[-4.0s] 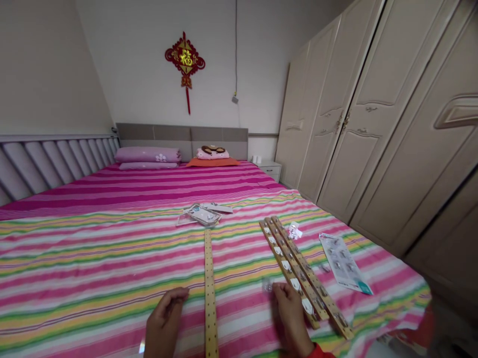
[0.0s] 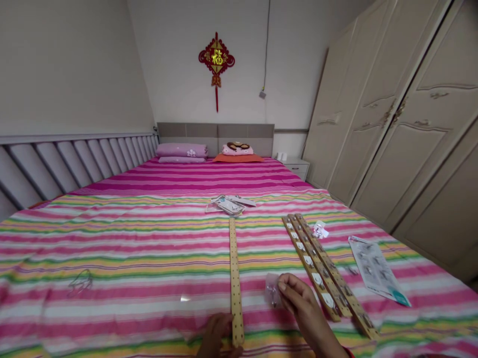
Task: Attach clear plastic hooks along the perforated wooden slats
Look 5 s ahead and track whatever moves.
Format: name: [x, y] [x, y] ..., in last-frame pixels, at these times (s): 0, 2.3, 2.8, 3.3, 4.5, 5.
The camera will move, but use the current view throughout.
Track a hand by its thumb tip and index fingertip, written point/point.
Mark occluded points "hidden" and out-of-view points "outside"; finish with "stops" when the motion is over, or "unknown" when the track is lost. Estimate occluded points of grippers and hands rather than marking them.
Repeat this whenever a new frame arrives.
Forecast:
clear plastic adhesive hook: [273, 290] [237, 302] [238, 301] [238, 301] hidden hidden
clear plastic adhesive hook: [353, 270] [353, 270] [353, 270] [353, 270] [355, 268] [353, 250]
right hand: [278, 280]/[281, 288] [243, 290]/[246, 297] [242, 289]/[246, 296] [241, 287]/[247, 297] [356, 268]/[355, 273] [355, 250]/[356, 257]

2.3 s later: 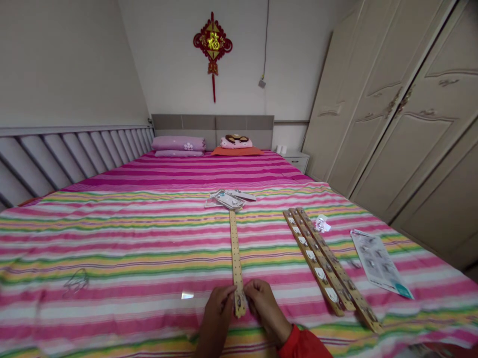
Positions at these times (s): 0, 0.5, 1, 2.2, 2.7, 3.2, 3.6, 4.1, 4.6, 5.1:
clear plastic adhesive hook: [356, 263] [356, 263] [356, 263] [360, 262] [358, 244] [285, 259] [251, 280] [242, 279] [238, 264] [238, 266]
right hand: [246, 287]/[248, 294] [244, 285]/[248, 292] [243, 284]/[249, 294] [359, 262]/[358, 267] [359, 245]/[360, 251] [298, 260]/[293, 261] [260, 284]/[257, 284] [248, 292]/[247, 296] [246, 263]/[249, 272] [244, 264]/[247, 272]

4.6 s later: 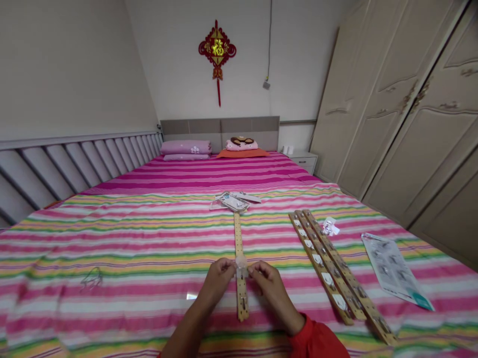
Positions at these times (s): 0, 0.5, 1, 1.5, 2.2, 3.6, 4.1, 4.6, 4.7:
clear plastic adhesive hook: [329, 227] [329, 227] [329, 227] [329, 227] [329, 227] [328, 224] [333, 226] [326, 217] [319, 223]
right hand: [249, 266]/[252, 275] [247, 267]/[251, 274] [246, 267]/[250, 274] [246, 267]/[250, 275] [247, 266]/[250, 274] [330, 230]/[331, 232] [336, 224]/[338, 227] [333, 217]/[339, 224] [323, 221]/[329, 228]

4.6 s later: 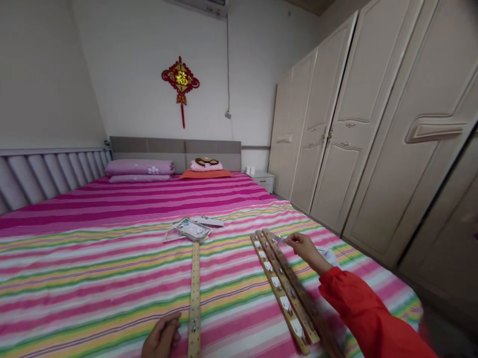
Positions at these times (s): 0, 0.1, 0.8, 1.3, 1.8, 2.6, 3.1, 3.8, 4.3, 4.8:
clear plastic adhesive hook: [279, 239] [273, 246] [225, 291] [227, 293] [229, 294] [221, 286] [213, 286] [204, 291] [202, 298] [196, 309]
clear plastic adhesive hook: hidden hidden hidden hidden hidden [235, 295] [241, 295] hidden hidden [252, 292]
right hand: [284, 238]/[289, 244] [275, 244]/[281, 249] [234, 290]/[235, 296] [232, 288]/[237, 291] [230, 291]/[238, 293] [236, 292]/[238, 294] [243, 291]/[243, 296] [239, 286]/[242, 293] [212, 297]/[212, 309] [206, 295]/[211, 301]

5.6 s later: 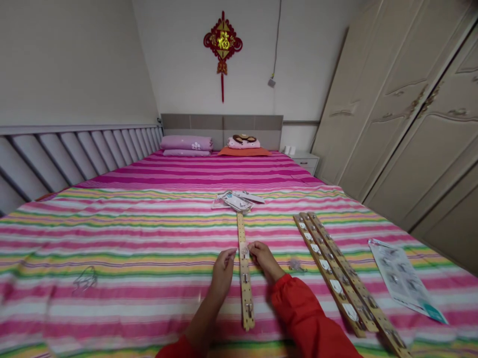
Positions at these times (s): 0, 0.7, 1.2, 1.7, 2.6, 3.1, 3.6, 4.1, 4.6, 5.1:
clear plastic adhesive hook: [296, 266] [296, 266] [296, 266] [296, 266] [296, 266] [296, 266] [296, 266] [296, 263] [287, 277] [281, 280]
left hand: [235, 254]/[237, 250] [236, 256]/[240, 251] [235, 257]/[240, 251] [235, 259]/[241, 251] [235, 260]/[241, 252] [236, 259]/[241, 252] [233, 255]/[233, 251] [241, 261]/[240, 257] [279, 279]/[279, 271] [290, 297]/[284, 281]
right hand: [247, 246]/[253, 251] [248, 246]/[252, 251] [248, 247]/[251, 252] [247, 247]/[250, 253] [246, 246]/[251, 253] [244, 245]/[252, 250] [305, 263]/[304, 260] [307, 271]/[300, 270] [298, 285]/[296, 285] [295, 291]/[290, 282]

